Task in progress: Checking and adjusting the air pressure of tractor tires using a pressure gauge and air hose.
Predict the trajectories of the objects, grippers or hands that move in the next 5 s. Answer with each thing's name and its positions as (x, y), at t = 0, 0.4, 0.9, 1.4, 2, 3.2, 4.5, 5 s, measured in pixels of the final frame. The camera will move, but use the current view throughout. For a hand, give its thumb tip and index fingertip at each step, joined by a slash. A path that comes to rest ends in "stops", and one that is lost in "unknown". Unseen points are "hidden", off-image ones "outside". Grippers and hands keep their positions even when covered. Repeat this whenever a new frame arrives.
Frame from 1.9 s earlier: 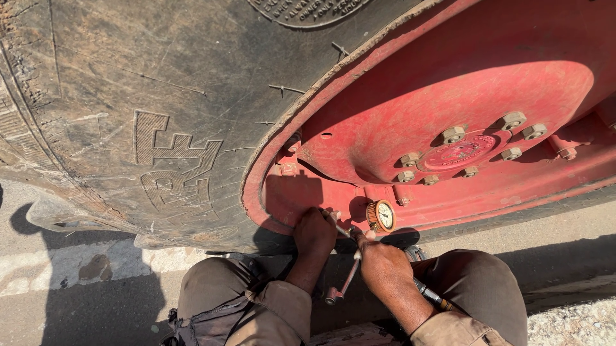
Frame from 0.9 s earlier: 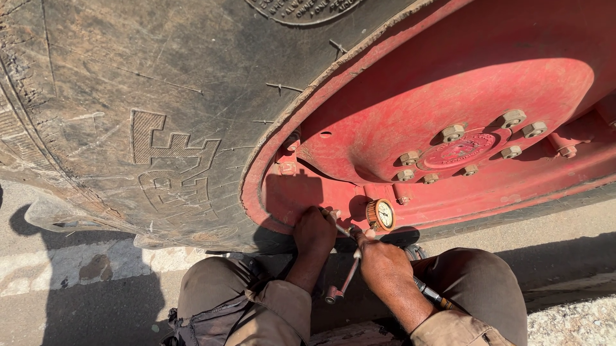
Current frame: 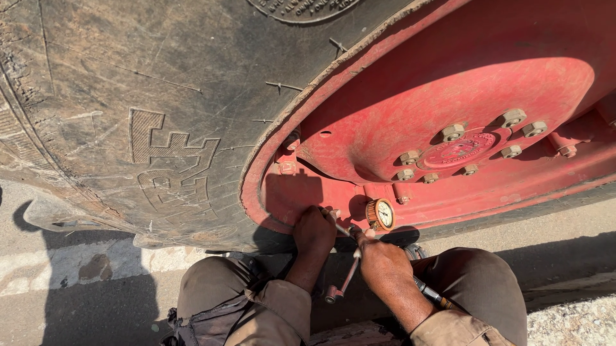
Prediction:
tire pressure gauge with orange dial: (376, 222) (376, 223) (376, 224) (376, 225) (376, 225) (372, 221) hidden (385, 236)
air hose with metal inflator nozzle: (427, 290) (427, 291) (427, 292) (427, 292) (427, 292) (425, 287) (345, 236) (358, 242)
right hand: (369, 250)/(362, 235) (370, 251)/(362, 235) (373, 253)/(364, 234) (372, 254)/(364, 239) (372, 253)/(363, 236) (369, 252)/(358, 233) (371, 232)/(366, 219) (381, 264)/(384, 245)

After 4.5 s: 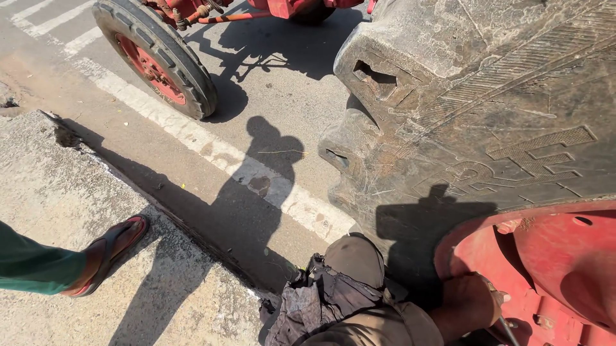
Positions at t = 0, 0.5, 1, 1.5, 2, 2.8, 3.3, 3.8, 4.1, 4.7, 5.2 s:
air hose with metal inflator nozzle: (508, 331) outside outside outside outside outside outside (516, 344) outside outside outside
left hand: (507, 298)/(490, 300) (513, 306)/(497, 299) (517, 307)/(498, 299) (517, 306)/(498, 297) (514, 304)/(491, 298) (518, 306)/(495, 297) (515, 303)/(495, 296) (509, 303)/(492, 299) (514, 312)/(490, 304) (510, 340)/(491, 332) (513, 338)/(492, 329)
right hand: outside/(510, 329) outside outside outside outside outside outside outside outside outside outside

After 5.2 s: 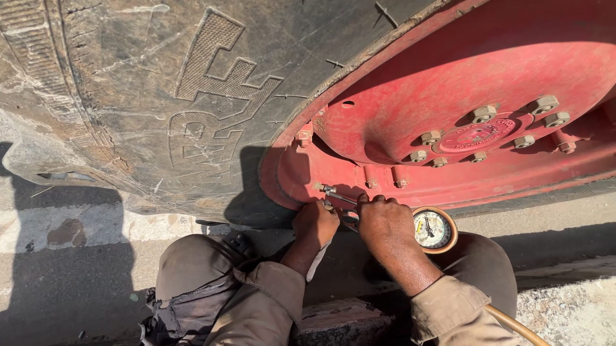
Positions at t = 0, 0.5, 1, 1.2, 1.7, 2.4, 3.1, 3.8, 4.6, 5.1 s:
tire pressure gauge with orange dial: (428, 229) (430, 229) (428, 231) (426, 231) (431, 232) (475, 247) (473, 250) (420, 231) (387, 214) (369, 205)
air hose with metal inflator nozzle: (351, 226) (351, 228) (348, 225) (347, 223) (347, 227) (411, 264) (418, 265) (402, 269) (402, 288) (368, 293)
left hand: (339, 208)/(327, 211) (337, 208)/(322, 206) (336, 207)/(322, 207) (333, 208)/(321, 206) (330, 205)/(315, 207) (345, 203)/(327, 205) (343, 204)/(327, 212) (330, 212)/(320, 204) (327, 246)/(316, 240) (309, 259)/(301, 250)
right hand: (369, 213)/(370, 203) (366, 216)/(366, 209) (362, 215)/(366, 208) (357, 212)/(364, 206) (357, 213)/(367, 207) (390, 247)/(408, 240) (394, 248)/(402, 240) (395, 247)/(415, 250) unknown

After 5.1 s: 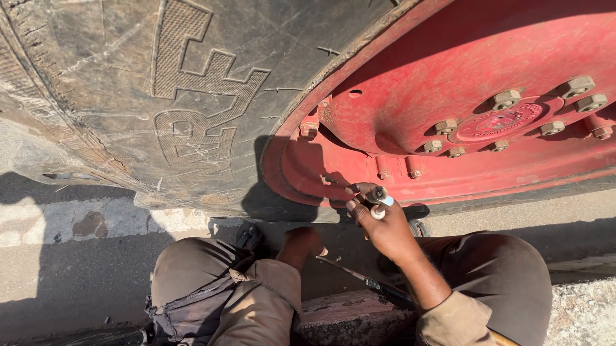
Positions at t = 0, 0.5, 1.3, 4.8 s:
tire pressure gauge with orange dial: (379, 200) (334, 206) (338, 228) hidden
air hose with metal inflator nozzle: (383, 286) (368, 279) (358, 279) hidden
left hand: (323, 253)/(315, 245) (321, 252)/(311, 244) (308, 245)/(304, 240) unknown
right hand: (351, 210)/(351, 197) (328, 217)/(340, 181) (329, 231)/(332, 217) unknown

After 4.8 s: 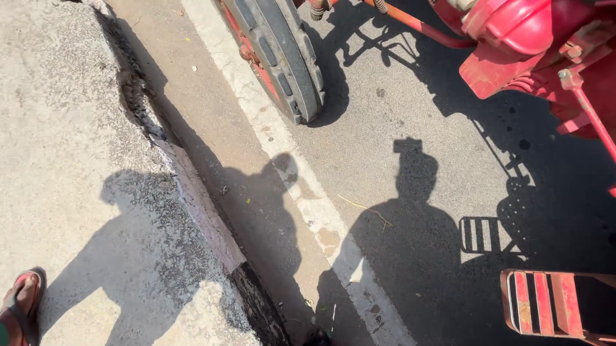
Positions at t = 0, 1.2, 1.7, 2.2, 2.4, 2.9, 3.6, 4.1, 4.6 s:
tire pressure gauge with orange dial: hidden hidden hidden hidden (246, 125) (217, 108) (228, 131) (230, 127) (230, 126)
air hose with metal inflator nozzle: hidden hidden hidden hidden (250, 117) (215, 105) (241, 124) stops
dark cloth rag: hidden (226, 26) (238, 47) (248, 77) (251, 87) (259, 110) (244, 103) stops

